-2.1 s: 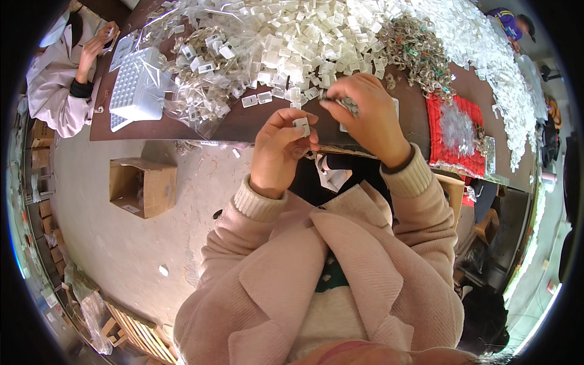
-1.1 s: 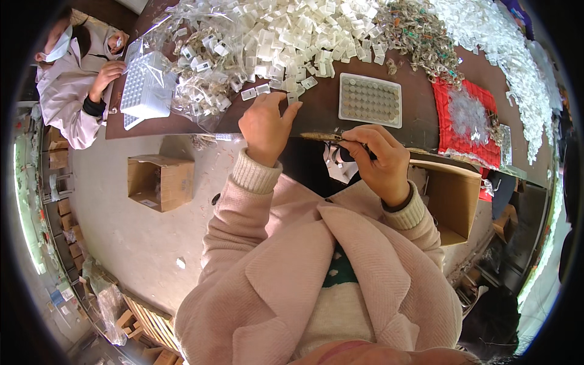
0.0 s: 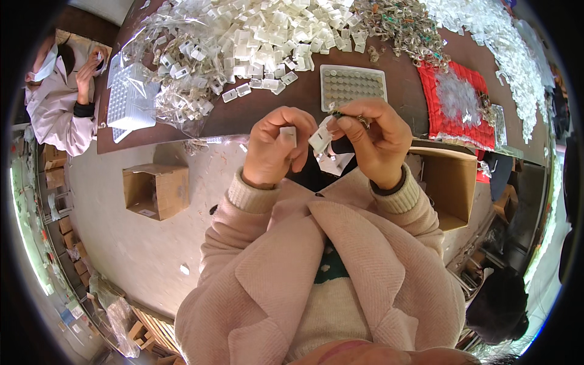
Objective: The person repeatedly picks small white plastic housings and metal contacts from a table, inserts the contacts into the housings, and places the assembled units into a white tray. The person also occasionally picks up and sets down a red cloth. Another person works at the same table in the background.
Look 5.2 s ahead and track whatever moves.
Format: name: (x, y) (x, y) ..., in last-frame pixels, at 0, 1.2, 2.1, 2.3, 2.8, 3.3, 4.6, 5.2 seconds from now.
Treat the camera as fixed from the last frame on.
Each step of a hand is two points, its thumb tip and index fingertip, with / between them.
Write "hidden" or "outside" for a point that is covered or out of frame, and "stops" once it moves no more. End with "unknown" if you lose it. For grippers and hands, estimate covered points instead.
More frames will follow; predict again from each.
white hinged plastic housing: (321, 138) (297, 119) (297, 109) (303, 107) (307, 111) (324, 112) (328, 117) (328, 118)
coiled wire bundle with contacts: (351, 119) (313, 134) (318, 137) (314, 155) (317, 146) (330, 148) (331, 154) (329, 160)
left hand: (303, 128)/(308, 127) (305, 136)/(290, 120) (300, 125)/(291, 116) (299, 122)/(293, 114) (296, 121)/(301, 116) (313, 122)/(317, 114) (319, 125)/(322, 120) (316, 130)/(323, 123)
right hand: (339, 121)/(341, 108) (324, 142)/(318, 126) (320, 132)/(328, 118) (316, 141)/(320, 118) (376, 110)/(374, 100) (368, 110)/(366, 100) (364, 110)/(362, 101) (340, 137)/(338, 125)

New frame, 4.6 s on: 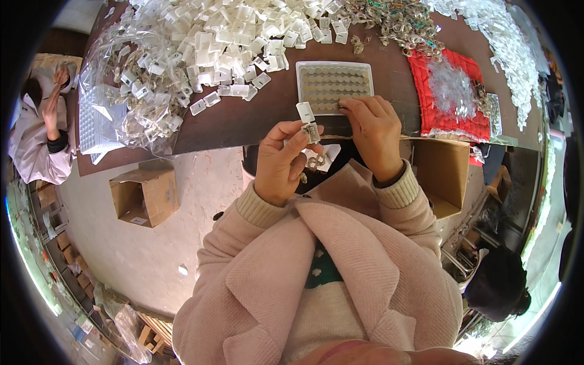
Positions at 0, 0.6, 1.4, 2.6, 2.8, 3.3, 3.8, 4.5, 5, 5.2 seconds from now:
white hinged plastic housing: (308, 121) (307, 127) (305, 141) (333, 139) (342, 143) (342, 152) (338, 154) (350, 90) (356, 53) (351, 57)
coiled wire bundle with contacts: (313, 162) (312, 171) (303, 180) (336, 171) (342, 175) (336, 184) (336, 181) (348, 27) (348, 45) (352, 45)
left hand: (298, 132)/(302, 125) (295, 138)/(302, 130) (289, 133)/(308, 122) (318, 131)/(329, 131) (327, 141)/(336, 131) (325, 146)/(333, 132) (323, 148)/(326, 138) (294, 127)/(296, 131) (294, 116)/(305, 126) (297, 107)/(312, 108)
right hand: (349, 109)/(345, 101) (322, 147)/(319, 135) (316, 152)/(310, 143) (435, 117)/(440, 117) (422, 121)/(424, 118) (357, 146)/(359, 142) (354, 145)/(353, 140) (342, 30)/(350, 24) (370, 48)/(366, 41) (368, 42)/(365, 35)

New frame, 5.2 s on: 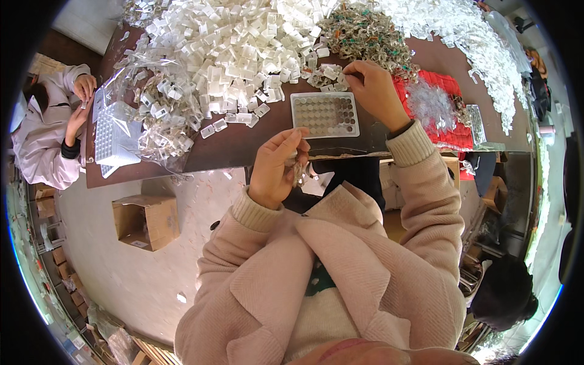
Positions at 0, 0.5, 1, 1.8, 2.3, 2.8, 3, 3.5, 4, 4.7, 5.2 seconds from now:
white hinged plastic housing: (292, 159) (307, 146) (292, 138) (286, 140) (278, 146) (274, 144) (270, 142) (277, 142) (277, 140) (284, 142) (296, 142)
coiled wire bundle with contacts: (298, 174) (293, 185) (290, 179) (292, 188) (291, 181) (290, 180) (288, 179) (291, 177) (294, 185) (293, 185) (298, 187)
left hand: (292, 131)/(304, 133) (295, 144)/(307, 139) (285, 146)/(293, 138) (286, 152)/(280, 135) (288, 158)/(275, 149) (284, 162)/(270, 151) (279, 158)/(264, 150) (284, 158)/(270, 151) (279, 158)/(272, 149) (278, 153)/(278, 146) (290, 157)/(289, 146)
right hand: (350, 73)/(347, 67) (323, 123)/(318, 117) (345, 57)/(346, 52) (319, 145)/(316, 132) (307, 148)/(305, 141) (299, 154)/(298, 146) (295, 161)/(292, 150) (301, 158)/(305, 150) (296, 166)/(291, 149) (326, 133)/(323, 124) (308, 154)/(307, 147)

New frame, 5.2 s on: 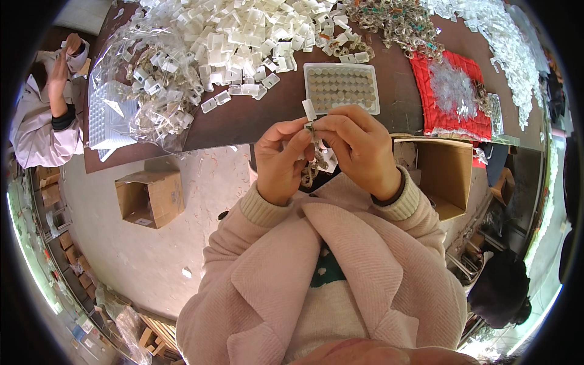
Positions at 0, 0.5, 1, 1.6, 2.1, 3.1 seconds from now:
white hinged plastic housing: (310, 119) (312, 122) (314, 122) (309, 120) (321, 122) (318, 131)
left hand: (303, 135)/(302, 122) (301, 134)/(304, 123) (302, 134)/(307, 124) (298, 129)/(302, 121) (308, 133)/(312, 124) (303, 138)/(312, 128)
right hand: (324, 133)/(323, 125) (326, 137)/(324, 129) (325, 132)/(327, 123) (370, 112)/(369, 100) (338, 131)/(342, 123) (323, 123)/(322, 115)

